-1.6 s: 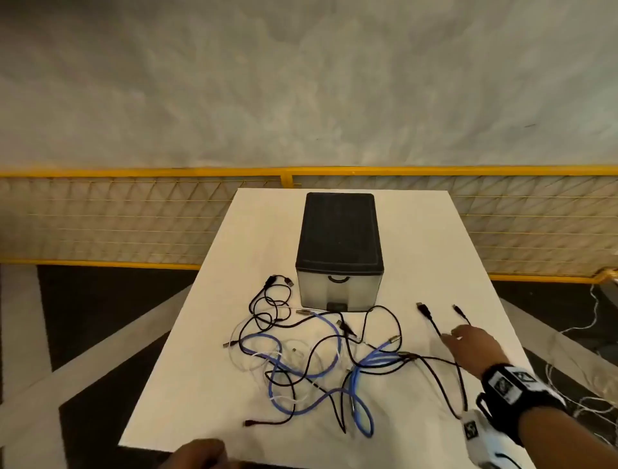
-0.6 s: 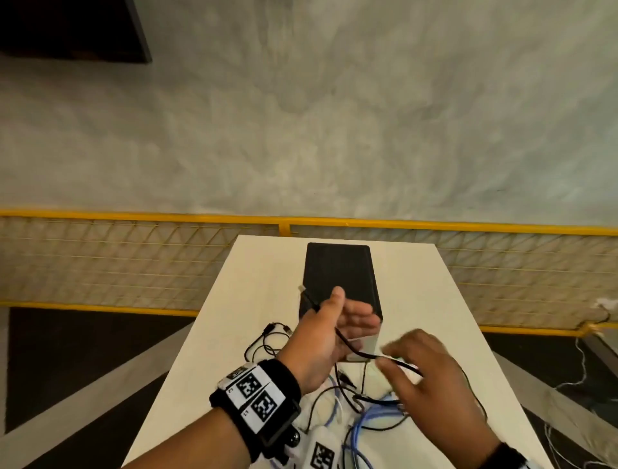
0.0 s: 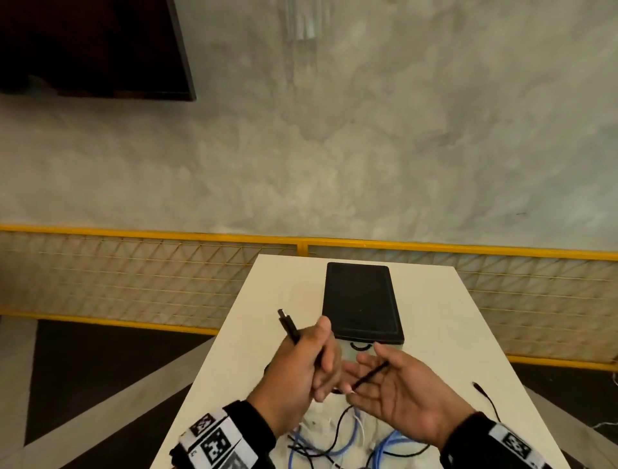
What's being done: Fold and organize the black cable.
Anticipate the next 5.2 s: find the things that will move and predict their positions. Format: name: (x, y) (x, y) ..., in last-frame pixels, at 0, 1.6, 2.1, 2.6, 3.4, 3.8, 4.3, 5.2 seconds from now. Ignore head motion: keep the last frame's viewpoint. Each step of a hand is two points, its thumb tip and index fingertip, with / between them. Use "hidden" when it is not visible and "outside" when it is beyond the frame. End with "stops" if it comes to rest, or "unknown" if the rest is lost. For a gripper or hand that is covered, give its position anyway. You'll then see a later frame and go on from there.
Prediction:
thick black cable: (367, 375) (361, 425) (383, 422) outside (320, 441) (318, 411) (318, 399) (364, 374)
black USB cable: (410, 454) (410, 454) (410, 454) (410, 454) (410, 454) (410, 454) (410, 454) (383, 357)
left hand: (327, 316)/(330, 366) (334, 409)/(321, 416) outside (324, 396)/(315, 407) (317, 338)/(336, 364) (334, 341)/(346, 367) (338, 330)/(355, 354) (380, 318)/(403, 337)
right hand: (369, 346)/(355, 360) (374, 359)/(364, 359) (384, 351)/(372, 351) (365, 418)/(363, 420) (401, 409)/(402, 424) (384, 412)/(380, 408) (398, 402)/(395, 408) (369, 363)/(364, 359)

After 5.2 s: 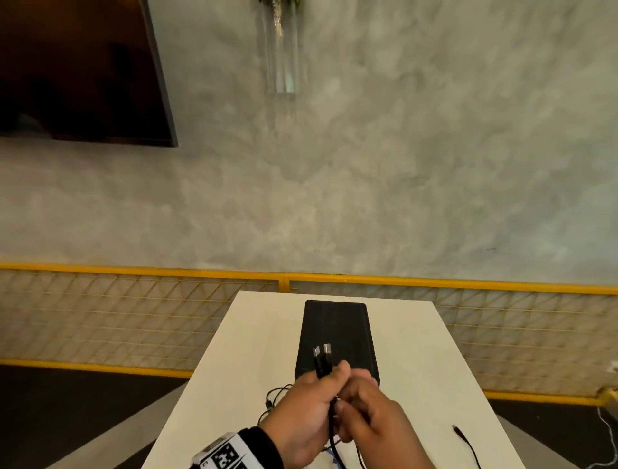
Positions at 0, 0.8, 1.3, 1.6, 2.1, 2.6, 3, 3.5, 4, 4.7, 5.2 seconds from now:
thick black cable: (330, 425) (322, 413) (317, 406) outside outside outside outside outside outside outside outside
black USB cable: (336, 411) (330, 443) outside (339, 463) outside (341, 468) outside outside outside outside outside
right hand: (336, 412)/(330, 408) (359, 363)/(349, 374) (337, 381)/(306, 392) (361, 366)/(346, 370) (337, 394)/(315, 392) (341, 388)/(323, 391) (344, 409)/(326, 408) (337, 416)/(321, 428) (349, 415)/(333, 416) (356, 411)/(344, 409) (368, 413)/(350, 409)

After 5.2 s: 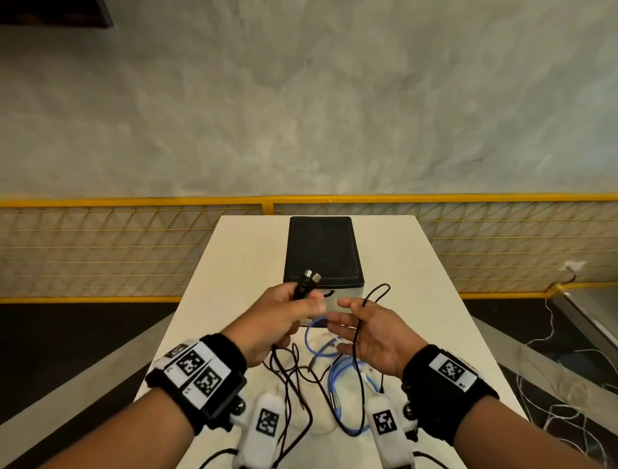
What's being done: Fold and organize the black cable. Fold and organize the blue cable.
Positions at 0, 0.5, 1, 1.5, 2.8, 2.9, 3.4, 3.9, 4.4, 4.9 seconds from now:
thick black cable: (301, 401) (281, 441) (271, 414) (289, 388) (320, 345) (318, 350) (303, 368) (289, 410) (290, 432) (279, 305)
black USB cable: (359, 387) (340, 378) (267, 429) (270, 395) (307, 347) (305, 356) (291, 381) (272, 420) (308, 342) (269, 400)
blue cable: (338, 372) (338, 372) (338, 372) (333, 368) (372, 316) (371, 328) (332, 310) (342, 351) (342, 363) (350, 346)
left hand: (325, 313)/(326, 303) (335, 412)/(322, 401) (277, 326)/(286, 339) (285, 284)/(307, 313) (338, 263)/(356, 268) (334, 264)/(353, 275) (299, 270)/(309, 297) (303, 320)/(306, 341) (334, 367)/(327, 368) (309, 318)/(307, 316)
right hand: (353, 305)/(337, 303) (360, 296)/(351, 294) (339, 433)/(325, 441) (324, 356)/(315, 362) (338, 250)/(328, 253) (339, 249)/(330, 250) (323, 295)/(317, 308) (345, 270)/(329, 275) (339, 275)/(323, 282) (336, 290)/(317, 295)

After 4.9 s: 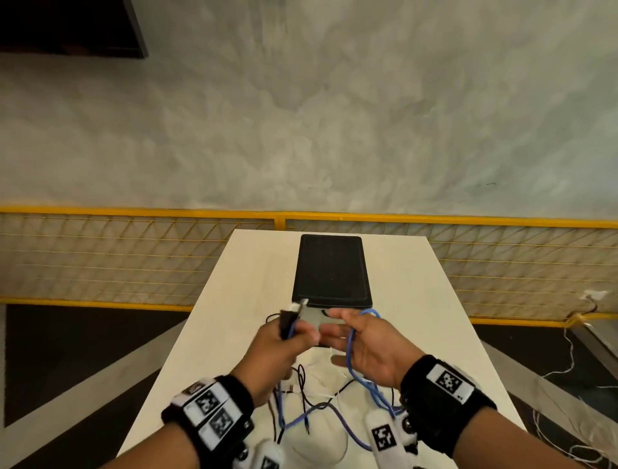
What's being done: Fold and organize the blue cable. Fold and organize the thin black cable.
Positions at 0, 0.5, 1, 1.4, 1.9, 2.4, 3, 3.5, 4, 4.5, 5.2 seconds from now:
thick black cable: (287, 324) (305, 400) (324, 316) (292, 438) (280, 409) (277, 400) (298, 407) (311, 409) (311, 386) (316, 376) (308, 369)
black USB cable: (273, 421) (311, 396) (294, 409) (284, 443) (287, 404) (268, 401) (288, 407) (295, 407) (298, 379) (306, 363) (305, 381)
blue cable: (355, 372) (357, 353) (340, 402) (329, 403) (353, 403) (288, 445) (301, 420) (305, 403) (305, 376) (313, 366) (312, 359)
thin black cable: (309, 398) (309, 398) (309, 398) (309, 398) (309, 398) (309, 398) (309, 398) (340, 379) (338, 331) (348, 343) (328, 368)
left hand: (316, 338)/(314, 337) (335, 294)/(330, 294) (351, 334)/(348, 332) (338, 375)/(332, 375) (304, 439)/(303, 440) (302, 301)/(314, 317) (310, 301)/(323, 321) (318, 305)/(330, 326) (325, 291)/(337, 297) (345, 287)/(349, 297) (322, 284)/(336, 295)
right hand: (344, 312)/(324, 315) (365, 293)/(351, 297) (341, 310)/(315, 318) (343, 313)/(328, 326) (367, 306)/(364, 309) (340, 452)/(336, 449) (363, 439)/(360, 442) (385, 404)/(386, 403) (379, 316)/(370, 308) (351, 286)/(352, 270) (323, 316)/(314, 351)

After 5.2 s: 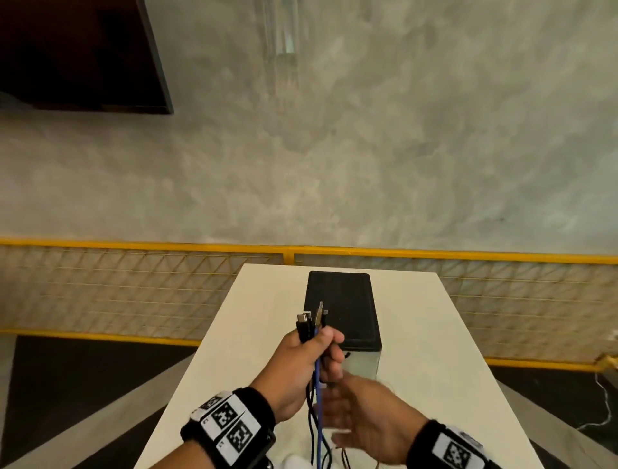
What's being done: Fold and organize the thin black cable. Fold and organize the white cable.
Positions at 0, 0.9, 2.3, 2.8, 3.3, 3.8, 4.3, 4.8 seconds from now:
thick black cable: (314, 421) (327, 366) outside outside outside outside (316, 446) (320, 438)
black USB cable: (311, 435) (333, 366) outside (260, 468) (271, 457) (294, 460) (304, 440) (328, 456)
blue cable: (319, 411) (311, 463) outside (266, 459) (275, 460) (299, 461) (309, 435) (326, 421)
thin black cable: (333, 425) (323, 461) outside outside outside (362, 439) (353, 362) (367, 405)
white cable: (353, 432) (353, 432) (353, 432) (353, 432) (353, 432) (353, 432) (370, 369) (369, 353)
left hand: (328, 328)/(343, 340) (351, 381)/(353, 381) (307, 405)/(296, 411) (284, 358)/(289, 376) (299, 358)/(303, 381) (338, 386)/(339, 388) (326, 358)/(325, 379) (336, 344)/(355, 348)
right hand: (330, 361)/(321, 400) (348, 352)/(320, 364) (338, 433)/(321, 418) outside outside (413, 388)/(419, 398) (390, 381)/(389, 389) (356, 353)/(355, 364)

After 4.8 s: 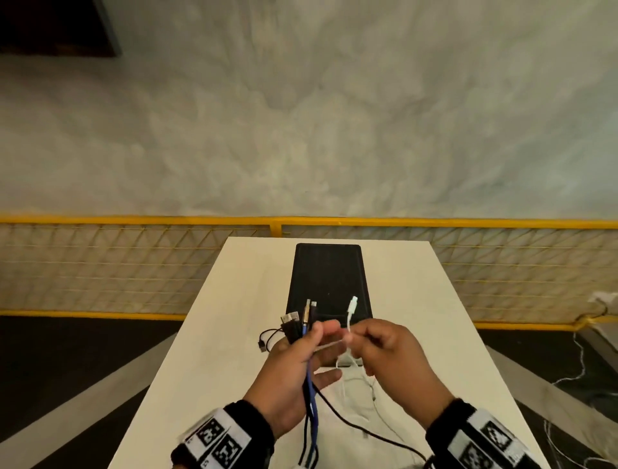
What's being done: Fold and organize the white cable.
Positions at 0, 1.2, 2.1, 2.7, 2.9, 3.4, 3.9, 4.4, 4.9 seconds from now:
thick black cable: (306, 430) (299, 435) (291, 359) (299, 468) (273, 377) (308, 447) (307, 401) outside outside
black USB cable: (315, 450) (306, 440) outside (306, 462) outside (315, 443) outside outside outside
blue cable: (313, 411) (304, 418) (291, 465) outside outside (316, 460) outside outside outside
thin black cable: (357, 427) (355, 436) (304, 465) outside outside outside outside outside outside
white cable: (362, 377) (341, 380) (336, 424) (356, 389) (348, 423) (356, 422) (331, 453) outside outside
left hand: (323, 326)/(345, 330) (302, 323)/(324, 330) (322, 356)/(324, 369) (354, 332)/(330, 322) (304, 399)/(294, 397) outside (344, 425)/(339, 421) (319, 466)/outside (282, 364)/(292, 384)
right hand: (346, 335)/(344, 347) (363, 341)/(366, 375) (341, 352)/(326, 363) (362, 328)/(352, 330) (350, 353)/(339, 358) (359, 352)/(350, 352) (337, 378)/(324, 383) (369, 402)/(357, 415) outside

